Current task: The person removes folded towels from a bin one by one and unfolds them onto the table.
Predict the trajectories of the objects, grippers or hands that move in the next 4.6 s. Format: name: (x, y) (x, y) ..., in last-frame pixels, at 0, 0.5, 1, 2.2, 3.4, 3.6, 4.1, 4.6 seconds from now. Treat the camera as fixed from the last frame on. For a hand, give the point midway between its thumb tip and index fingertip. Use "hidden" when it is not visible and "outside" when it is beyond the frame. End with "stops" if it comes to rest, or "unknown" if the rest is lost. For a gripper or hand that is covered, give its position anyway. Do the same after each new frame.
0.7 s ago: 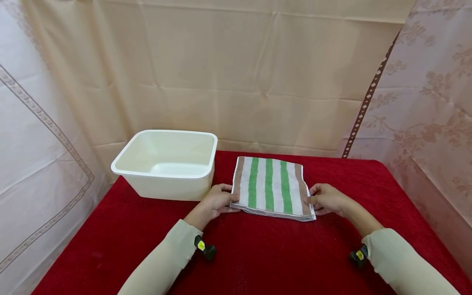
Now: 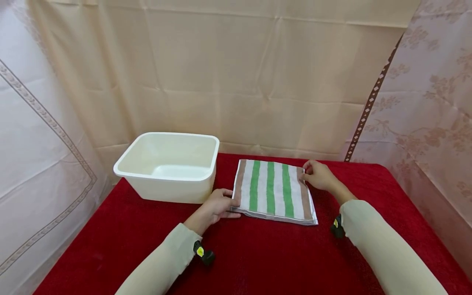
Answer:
left hand: (239, 199) (239, 200) (239, 200) (240, 198) (254, 207) (257, 207) (268, 203) (265, 198)
right hand: (304, 173) (301, 168) (298, 168) (304, 162) (294, 164) (292, 166) (287, 166) (290, 164)

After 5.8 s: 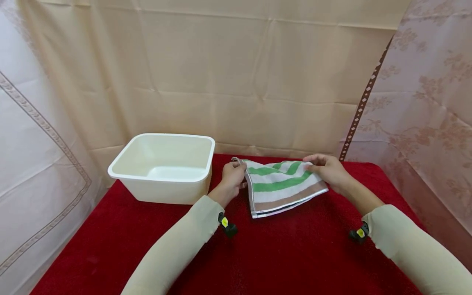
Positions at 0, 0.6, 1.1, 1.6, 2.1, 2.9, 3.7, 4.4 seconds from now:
green, white and brown striped towel: (282, 184) (277, 194) (277, 194) (277, 194) (276, 191) (270, 193) (271, 192) (272, 197)
left hand: (247, 165) (247, 182) (245, 189) (248, 198) (249, 202) (239, 206) (239, 208) (239, 210)
right hand: (304, 165) (303, 184) (295, 182) (289, 175) (290, 167) (295, 177) (303, 202) (308, 209)

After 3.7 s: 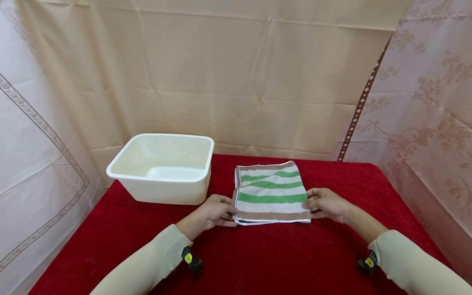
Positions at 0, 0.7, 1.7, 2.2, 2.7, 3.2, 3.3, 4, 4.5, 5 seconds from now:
left hand: (238, 208) (238, 210) (240, 180) (243, 174) (240, 170) (240, 179) (239, 181) (235, 198) (235, 202) (236, 205)
right hand: (302, 202) (307, 209) (297, 171) (294, 169) (294, 167) (295, 168) (296, 168) (284, 172) (258, 194) (243, 210)

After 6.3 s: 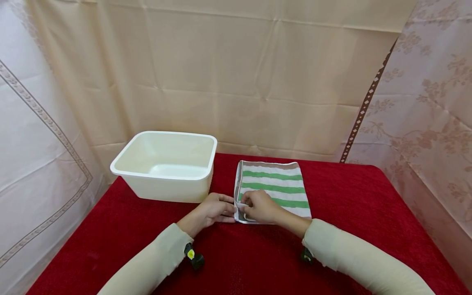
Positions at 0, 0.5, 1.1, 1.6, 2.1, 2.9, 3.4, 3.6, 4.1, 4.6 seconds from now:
green, white and brown striped towel: (272, 193) (271, 192) (272, 193) (272, 193) (272, 193) (273, 192) (273, 192) (274, 192) (277, 192) (282, 192)
right hand: (242, 208) (263, 197) (284, 192) (271, 185) (274, 183) (292, 182) (285, 178) (287, 178) (302, 182) (317, 188)

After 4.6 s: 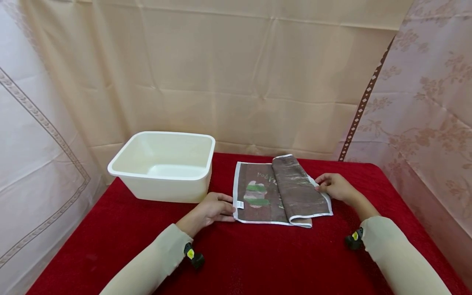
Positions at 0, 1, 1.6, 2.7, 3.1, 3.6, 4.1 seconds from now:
green, white and brown striped towel: (280, 191) (280, 191) (280, 191) (284, 192) (286, 193) (291, 193) (295, 193)
right hand: (315, 187) (307, 172) (307, 171) (319, 177) (325, 174) (337, 178) (346, 181)

